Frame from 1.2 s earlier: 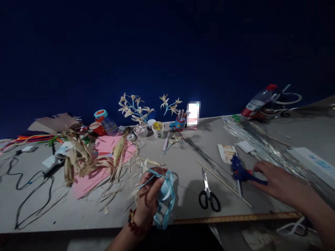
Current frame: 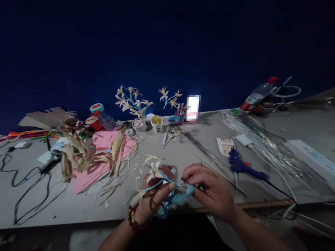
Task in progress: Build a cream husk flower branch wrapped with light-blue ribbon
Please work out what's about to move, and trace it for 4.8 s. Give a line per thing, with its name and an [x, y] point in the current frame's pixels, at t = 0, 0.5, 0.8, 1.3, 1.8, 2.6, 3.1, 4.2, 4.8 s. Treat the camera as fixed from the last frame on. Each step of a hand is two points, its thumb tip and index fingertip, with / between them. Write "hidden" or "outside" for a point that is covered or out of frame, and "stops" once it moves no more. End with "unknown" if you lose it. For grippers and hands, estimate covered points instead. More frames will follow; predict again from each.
cream husk flower branch with blue stems: [159, 178] [159, 178] [159, 176] [160, 172] [162, 170] [159, 172] [157, 165] [143, 156] [133, 151]
light-blue ribbon: [174, 199] [171, 199] [170, 200] [172, 200] [173, 197] [173, 195] [169, 192] [171, 187] [160, 199]
left hand: [171, 183]/[172, 185] [169, 184]/[173, 187] [170, 184]/[172, 186] [173, 184]/[172, 182] [175, 180]/[171, 177] [172, 181]/[170, 182] [171, 171]/[170, 171] [146, 155]/[144, 157] [139, 153]/[137, 151]
right hand: [188, 185]/[188, 188] [182, 185]/[188, 183] [183, 185]/[189, 185] [182, 185]/[186, 187] [180, 178]/[187, 181] [173, 182]/[176, 183] [190, 173]/[188, 167] [188, 215]/[179, 213] [187, 170]/[183, 167]

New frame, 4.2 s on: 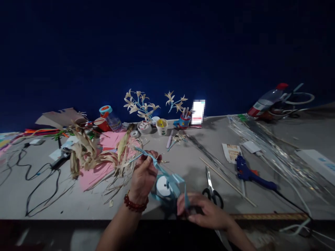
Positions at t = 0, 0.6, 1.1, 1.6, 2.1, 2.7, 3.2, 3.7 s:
cream husk flower branch with blue stems: [149, 158] [140, 152] [144, 156] [157, 163] [159, 165] [161, 170] [165, 169] [165, 166]
light-blue ribbon: [175, 190] [165, 201] [163, 201] [163, 203] [161, 205] [164, 205] stops
left hand: [152, 156]/[150, 158] [145, 154]/[144, 153] [153, 160]/[152, 157] [166, 170]/[162, 168] [167, 173]/[163, 173] [170, 178]/[164, 180] [170, 176]/[168, 171] [173, 184]/[169, 185]
right hand: [192, 220]/[183, 217] [192, 174]/[188, 171] [189, 167]/[182, 164] [170, 175]/[172, 177] [172, 176]/[173, 178] [175, 178]/[174, 179] [173, 180]/[178, 181] [174, 180]/[178, 183]

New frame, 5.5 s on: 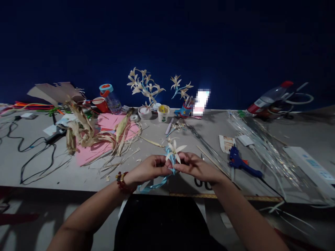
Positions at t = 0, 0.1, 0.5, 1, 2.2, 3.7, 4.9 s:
cream husk flower branch with blue stems: [173, 155] [173, 155] [170, 153] [167, 154] [166, 150] [166, 156] [165, 157]
left hand: [176, 172]/[169, 170] [176, 171]/[169, 169] [176, 171]/[170, 168] [175, 170]/[171, 169] [174, 161]/[169, 161] [170, 163]/[168, 160] [169, 161]/[166, 158]
right hand: [173, 166]/[178, 168] [173, 165]/[180, 167] [172, 164]/[173, 165] [173, 164]/[177, 166] [175, 157]/[176, 157] [176, 160]/[176, 159] [175, 163]/[177, 166]

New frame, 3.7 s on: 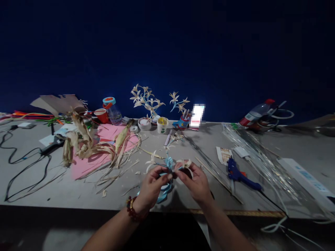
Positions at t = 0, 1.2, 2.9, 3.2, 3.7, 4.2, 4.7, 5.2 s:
cream husk flower branch with blue stems: [166, 167] [166, 169] [163, 174] [164, 172] [164, 171] [163, 171] [156, 164] [151, 153]
light-blue ribbon: [164, 193] [164, 196] [170, 195] [171, 194] [171, 192] [174, 186] [173, 185] [165, 192]
left hand: [171, 175]/[169, 172] [170, 173]/[167, 170] [175, 173]/[173, 173] [175, 173]/[173, 172] [172, 173]/[172, 174] [170, 172]/[171, 173] [163, 165]/[161, 165] [158, 154]/[157, 154]
right hand: [177, 172]/[177, 171] [176, 175]/[177, 178] [177, 181]/[174, 175] [179, 182]/[177, 187] [179, 181]/[177, 185] [185, 179]/[182, 189] [176, 188]/[177, 193] [187, 171]/[186, 171]

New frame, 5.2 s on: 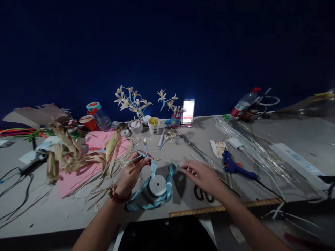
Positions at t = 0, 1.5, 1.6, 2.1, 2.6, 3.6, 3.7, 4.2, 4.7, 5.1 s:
cream husk flower branch with blue stems: [141, 157] [145, 163] [145, 163] [145, 162] [145, 162] [145, 162] [145, 161] [145, 162] [145, 164] [143, 168]
light-blue ribbon: [160, 197] [151, 188] [152, 188] [151, 188] [150, 188] [150, 187] [150, 186] [149, 186] [149, 183] [146, 185]
single cream husk flower stem: [170, 137] [164, 152] [162, 152] [154, 153] [152, 155] [146, 155] [146, 155] [147, 156] [137, 164] [131, 173]
left hand: [149, 157]/[149, 157] [154, 168]/[154, 166] [154, 168]/[154, 166] [156, 167]/[153, 167] [154, 168]/[153, 167] [156, 169]/[153, 169] [156, 169]/[153, 170] [155, 167]/[153, 169] [152, 168]/[152, 170] [154, 167]/[152, 167]
right hand: [183, 170]/[181, 170] [161, 164]/[165, 164] [159, 165]/[164, 165] [156, 165]/[159, 166] [156, 167]/[157, 168] [157, 168]/[154, 166] [157, 169]/[156, 168] [160, 170]/[160, 172] [161, 173]/[155, 171] [159, 178]/[151, 176]

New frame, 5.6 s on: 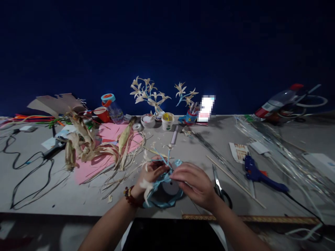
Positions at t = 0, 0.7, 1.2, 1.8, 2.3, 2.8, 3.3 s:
cream husk flower branch with blue stems: [160, 168] [159, 165] [159, 164] [158, 162] stops
single cream husk flower stem: [149, 183] [147, 169] [147, 167] [147, 164] stops
right hand: [179, 179]/[171, 180] [177, 172]/[172, 173] [175, 170]/[175, 171] [175, 170]/[174, 169] [173, 171]/[173, 175] stops

